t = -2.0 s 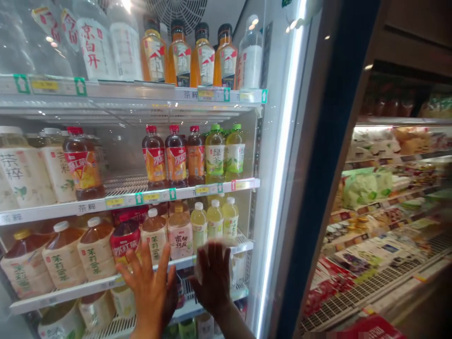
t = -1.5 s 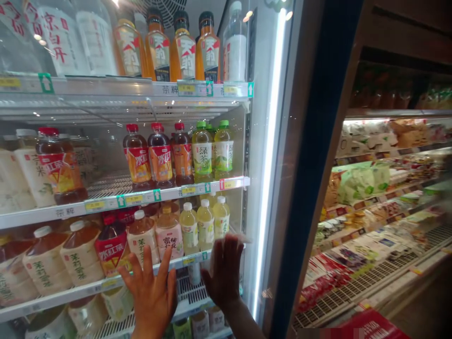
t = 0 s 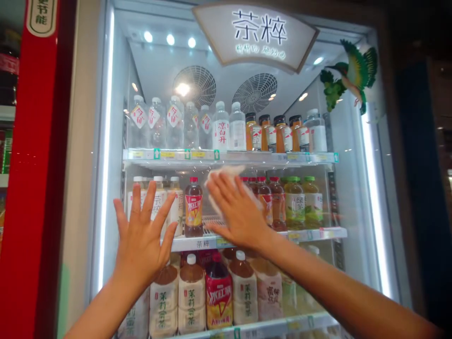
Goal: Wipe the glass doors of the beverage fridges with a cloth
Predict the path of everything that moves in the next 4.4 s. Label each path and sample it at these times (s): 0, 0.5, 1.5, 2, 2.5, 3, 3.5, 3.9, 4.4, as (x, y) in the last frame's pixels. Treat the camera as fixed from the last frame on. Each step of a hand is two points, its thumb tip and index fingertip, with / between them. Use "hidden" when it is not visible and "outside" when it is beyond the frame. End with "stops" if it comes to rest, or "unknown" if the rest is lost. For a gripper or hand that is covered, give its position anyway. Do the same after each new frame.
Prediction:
white cleaning cloth: (232, 191) (232, 171) (214, 192) (289, 145) (347, 166) (331, 191) (287, 243) (225, 284) (274, 302)
left hand: (171, 220)/(175, 192) (174, 200)/(177, 169) (173, 199)/(174, 168) (225, 194)/(234, 164) (299, 192)/(310, 163) (315, 204)/(334, 176) (247, 303)/(260, 280) (195, 322)/(200, 294) outside/(201, 317)
right hand: (202, 225)/(205, 182) (209, 207)/(207, 158) (201, 232)/(191, 179) (252, 181)/(266, 140) (319, 187)/(337, 146) (311, 229)/(304, 184) (259, 283)/(272, 241) outside/(210, 293) unknown

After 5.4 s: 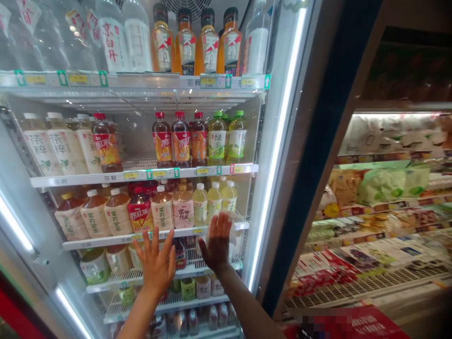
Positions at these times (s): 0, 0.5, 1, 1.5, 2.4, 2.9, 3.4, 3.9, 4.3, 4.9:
white cleaning cloth: (220, 227) (176, 246) (126, 259) (118, 256) (180, 223) (173, 191) (96, 205) (85, 179) (127, 178) (199, 191)
left hand: (172, 249)/(173, 233) (141, 261)/(139, 244) (97, 253)/(88, 240) (86, 282)/(79, 269) (130, 240)/(122, 227) (114, 225)/(99, 209) (77, 222)/(57, 204) (59, 217)/(29, 199) (79, 213)/(54, 195) (151, 208)/(142, 189)
right hand: (199, 244)/(213, 226) (164, 260)/(163, 238) (121, 279)/(111, 260) (113, 289)/(100, 271) (162, 237)/(168, 210) (145, 209)/(156, 184) (70, 227)/(73, 192) (47, 217)/(59, 178) (98, 209)/(106, 178) (177, 196)/(194, 174)

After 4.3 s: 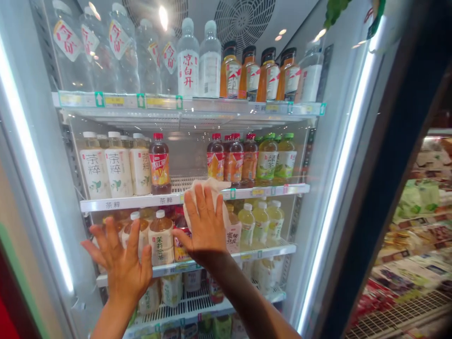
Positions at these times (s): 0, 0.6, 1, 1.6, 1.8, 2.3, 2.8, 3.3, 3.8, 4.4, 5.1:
white cleaning cloth: (206, 202) (289, 216) (307, 217) (298, 213) (255, 213) (180, 208) (128, 264) (189, 226) (255, 231) (315, 238) (280, 263)
left hand: (148, 244)/(136, 224) (230, 236)/(237, 216) unknown
right hand: (171, 239)/(189, 203) (258, 222)/(283, 197) (276, 227)/(298, 201) (264, 230)/(288, 206) (223, 236)/(242, 203) (143, 249)/(160, 211) (110, 269)/(103, 242) (160, 255)/(173, 226) (228, 255)/(248, 230) (286, 253)/(308, 233) (254, 265)/(277, 245)

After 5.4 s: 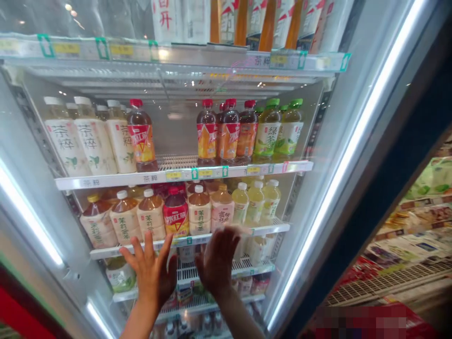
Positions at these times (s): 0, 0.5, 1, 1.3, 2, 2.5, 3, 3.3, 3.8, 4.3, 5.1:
white cleaning cloth: (227, 239) (155, 258) (173, 245) (211, 258) (213, 300) (179, 290) (150, 318) (190, 295) (227, 299) (264, 290) (282, 289)
left hand: (171, 251)/(169, 237) (118, 265)/(105, 253) (119, 274)/(110, 262) (148, 275)/(147, 265) unknown
right hand: (199, 246)/(221, 225) (130, 271)/(136, 250) (150, 268)/(155, 251) (190, 272)/(197, 258) (200, 319)/(200, 291) (169, 331)/(162, 306) (153, 338)/(140, 318) (176, 323)/(174, 299) (208, 299)/(219, 295) (236, 294)/(250, 293) (253, 283)/(283, 285)

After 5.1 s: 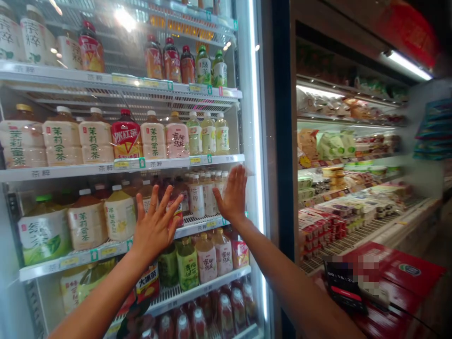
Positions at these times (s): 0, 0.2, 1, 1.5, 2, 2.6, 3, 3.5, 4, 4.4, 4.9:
white cleaning cloth: (237, 184) (192, 226) (113, 276) (112, 266) (113, 264) (129, 268) (130, 263) (107, 274) (63, 292) (94, 263) (146, 264)
left hand: (180, 219)/(182, 196) (149, 242)/(151, 219) (61, 317)/(53, 293) (113, 279)/(98, 256) (135, 266)/(123, 245) (148, 263)/(154, 238) (146, 264)/(150, 240) (122, 268)/(123, 246) (91, 287)/(87, 265) (115, 274)/(114, 252) (161, 266)/(172, 244)
right hand: (211, 196)/(235, 175) (168, 250)/(179, 214) (83, 317)/(87, 276) (118, 295)/(110, 260) (161, 263)/(162, 233) (161, 262)/(163, 233) (163, 262)/(164, 234) (163, 262)/(160, 238) (161, 266)/(160, 238) (162, 265)/(160, 238) (187, 251)/(191, 228)

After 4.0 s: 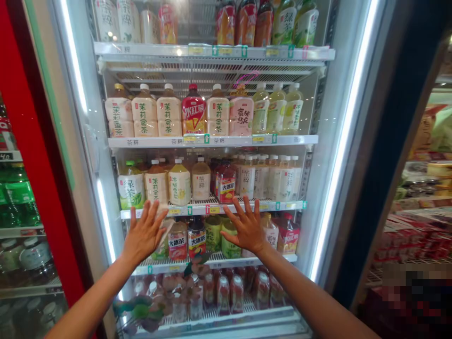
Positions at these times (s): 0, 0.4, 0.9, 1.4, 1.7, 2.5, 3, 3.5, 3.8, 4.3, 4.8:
white cleaning cloth: (154, 229) (172, 214) (210, 224) (243, 198) (236, 195) (200, 222) (151, 212) (158, 206) (166, 193) (207, 187) (238, 171)
left hand: (168, 231)/(169, 214) (184, 227)/(188, 209) (220, 229)/(234, 213) (253, 217)/(266, 199) (245, 215)/(259, 197) (206, 223)/(220, 208) (166, 220)/(171, 201) (170, 211)/(176, 192) (180, 200)/(188, 180) (215, 197)/(226, 174) (245, 185)/(264, 169)
right hand: (220, 229)/(222, 206) (220, 229)/(223, 205) (245, 222)/(259, 201) (273, 214)/(287, 197) (274, 214)/(289, 197) (232, 219)/(239, 198) (206, 217)/(210, 195) (207, 216)/(208, 195) (207, 217)/(207, 195) (247, 191)/(259, 169) (268, 179)/(285, 155)

